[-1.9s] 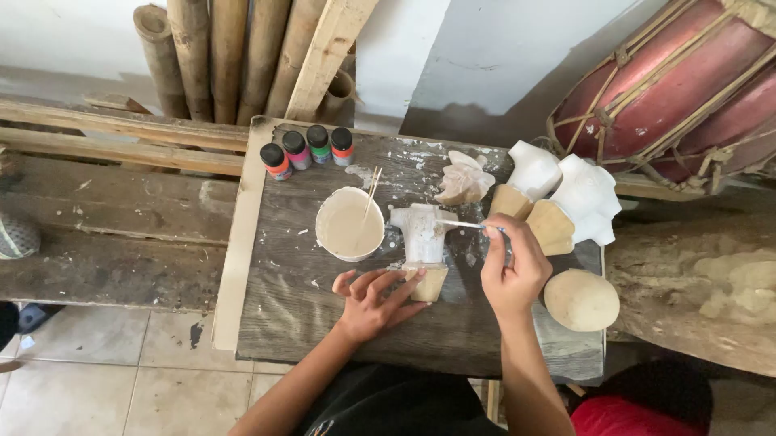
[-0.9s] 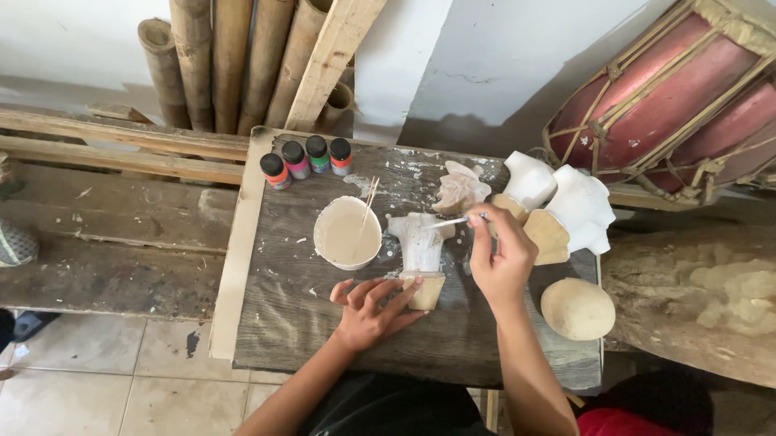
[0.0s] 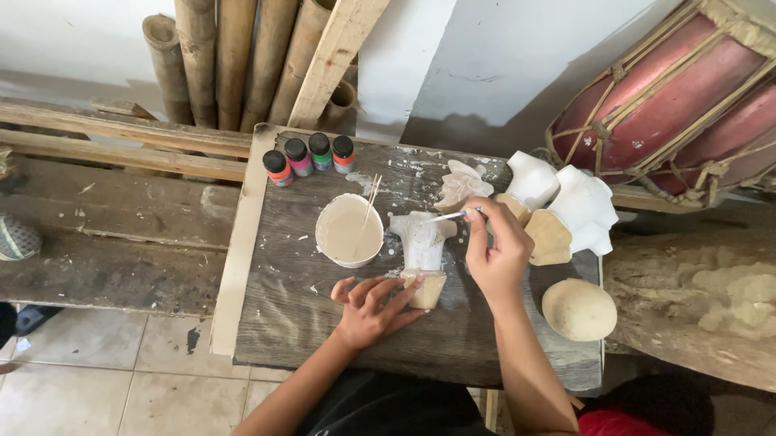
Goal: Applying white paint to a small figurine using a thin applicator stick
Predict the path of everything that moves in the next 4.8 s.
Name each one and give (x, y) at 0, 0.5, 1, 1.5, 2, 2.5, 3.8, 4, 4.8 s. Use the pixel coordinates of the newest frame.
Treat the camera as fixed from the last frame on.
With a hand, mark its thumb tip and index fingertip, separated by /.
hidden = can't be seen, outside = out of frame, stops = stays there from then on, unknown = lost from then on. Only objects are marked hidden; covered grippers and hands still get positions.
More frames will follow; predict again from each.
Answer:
thin white applicator brush: (453, 216) (455, 230) (451, 233) (444, 216) (463, 241) (458, 206) (477, 248) (480, 224) (479, 228)
right hand: (476, 205)/(466, 208) (478, 220)/(467, 225) (474, 225)/(463, 232) (470, 203)/(461, 208) (490, 232)/(480, 237) (485, 193)/(474, 197) (511, 246)/(500, 247) (514, 219)/(504, 220) (511, 221)/(501, 221)

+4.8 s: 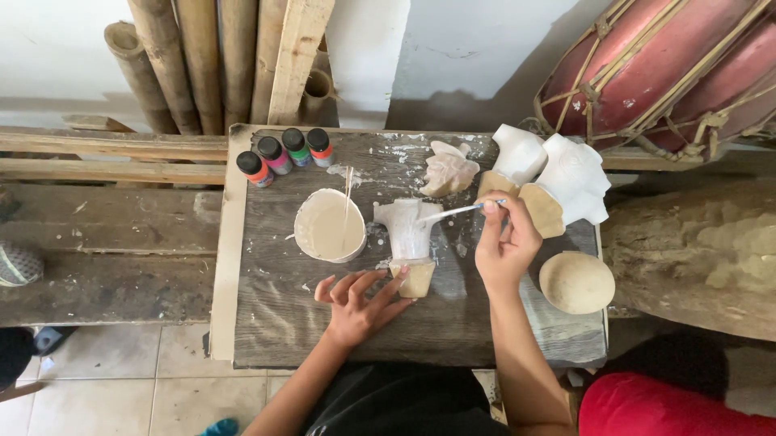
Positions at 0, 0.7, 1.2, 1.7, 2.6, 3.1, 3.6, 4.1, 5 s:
thin white applicator brush: (461, 211) (467, 226) (468, 221) (468, 218) (457, 214) (440, 249) (439, 247) (427, 239) (465, 226)
right hand: (492, 200)/(482, 201) (501, 219)/(490, 219) (502, 220)/(493, 219) (492, 221)/(482, 220) (482, 209)/(471, 212) (465, 243)/(453, 245) (459, 241)/(448, 243) (445, 232)/(435, 236) (497, 219)/(487, 224)

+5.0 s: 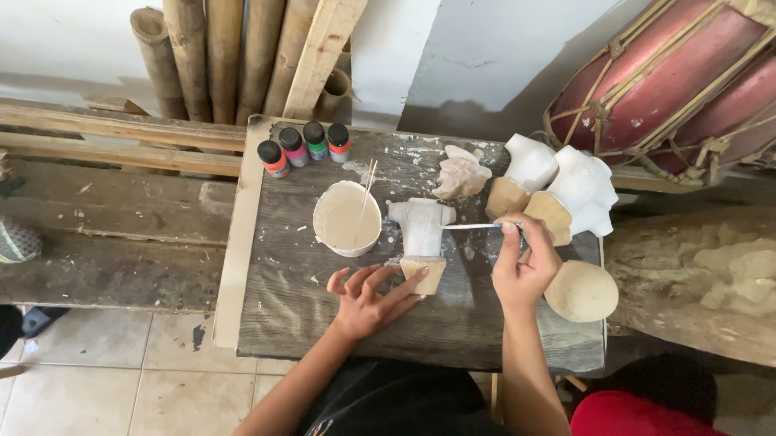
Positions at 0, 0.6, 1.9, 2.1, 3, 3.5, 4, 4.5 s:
thin white applicator brush: (480, 226) (479, 222) (482, 224) (481, 215) (484, 209) (479, 216) (480, 221) (482, 215)
right hand: (512, 221)/(502, 225) (512, 218)/(501, 221) (508, 222)/(499, 224) (509, 214)/(501, 216) (512, 205)/(504, 208) (501, 211)/(492, 214) stops

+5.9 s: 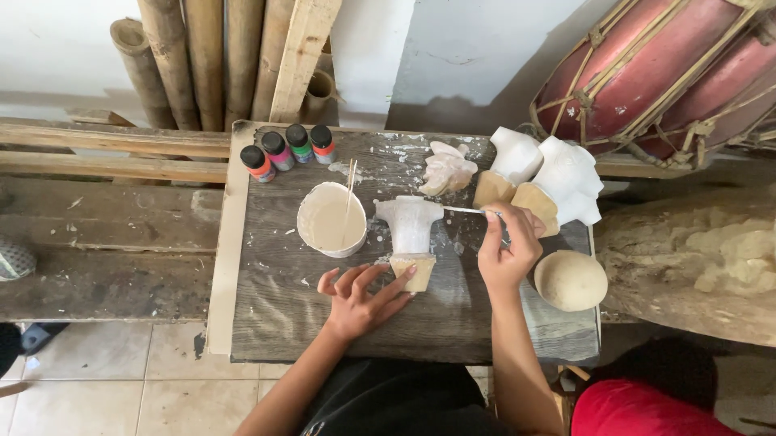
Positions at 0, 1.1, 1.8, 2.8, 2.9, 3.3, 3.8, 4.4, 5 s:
thin white applicator brush: (468, 210) (463, 210) (482, 224) (398, 229) (389, 230) (354, 232) (413, 219) (468, 223) (465, 209)
left hand: (409, 292)/(415, 277) (409, 292)/(413, 275) (409, 292)/(412, 275) (354, 249)/(276, 242) (360, 249)/(273, 233) (362, 252)/(276, 234) (363, 251)/(282, 235) (363, 251)/(286, 237) (362, 248)/(302, 248)
right hand: (492, 208)/(484, 211) (483, 206)/(473, 210) (526, 219)/(515, 220) (338, 232)/(329, 232) (344, 231)/(332, 232) (378, 225)/(371, 220) (457, 209)/(455, 201) (509, 216)/(507, 214) (500, 198)/(498, 201)

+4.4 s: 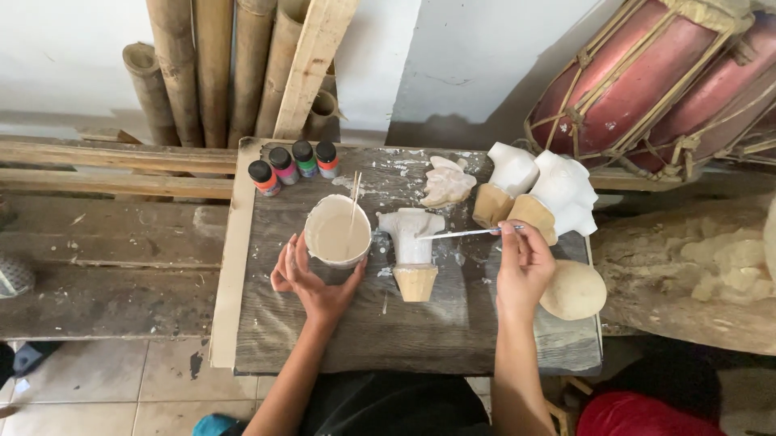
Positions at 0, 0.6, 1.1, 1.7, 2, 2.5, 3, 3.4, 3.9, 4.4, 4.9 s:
thin white applicator brush: (467, 233) (464, 219) (457, 208) (458, 238) (457, 251) (450, 219) (443, 208) (447, 244) (446, 224) (432, 203) (440, 244)
left hand: (365, 261)/(291, 248) (364, 258)/(307, 257) (369, 265)/(325, 268) (405, 300)/(396, 271) (411, 307)/(400, 272) (410, 301)/(402, 273) stops
right hand: (506, 226)/(504, 224) (496, 208)/(494, 210) (489, 203)/(484, 204) (483, 239)/(474, 239) (485, 251)/(475, 252) (481, 207)/(475, 208) (468, 198)/(460, 200) (473, 242)/(464, 243) (472, 209)/(463, 212) (456, 192)/(447, 194) (466, 240)/(454, 242)

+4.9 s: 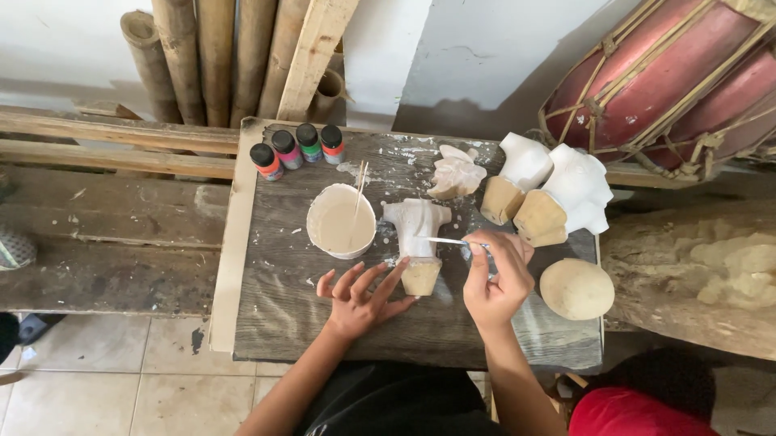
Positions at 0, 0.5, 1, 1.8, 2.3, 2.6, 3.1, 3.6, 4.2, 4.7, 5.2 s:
thin white applicator brush: (451, 241) (445, 212) (444, 212) (444, 194) (454, 195) (456, 194) (450, 197) (463, 198) (469, 238) (465, 201) (469, 236)
right hand: (478, 238)/(466, 239) (471, 204)/(461, 207) (470, 202)/(462, 206) (468, 184)/(461, 186) (484, 186)/(475, 188) (483, 184)/(475, 187) (481, 189)/(474, 190) (491, 190)/(484, 190) (498, 234)/(487, 233) (495, 191)/(484, 195) (497, 236)/(486, 238)

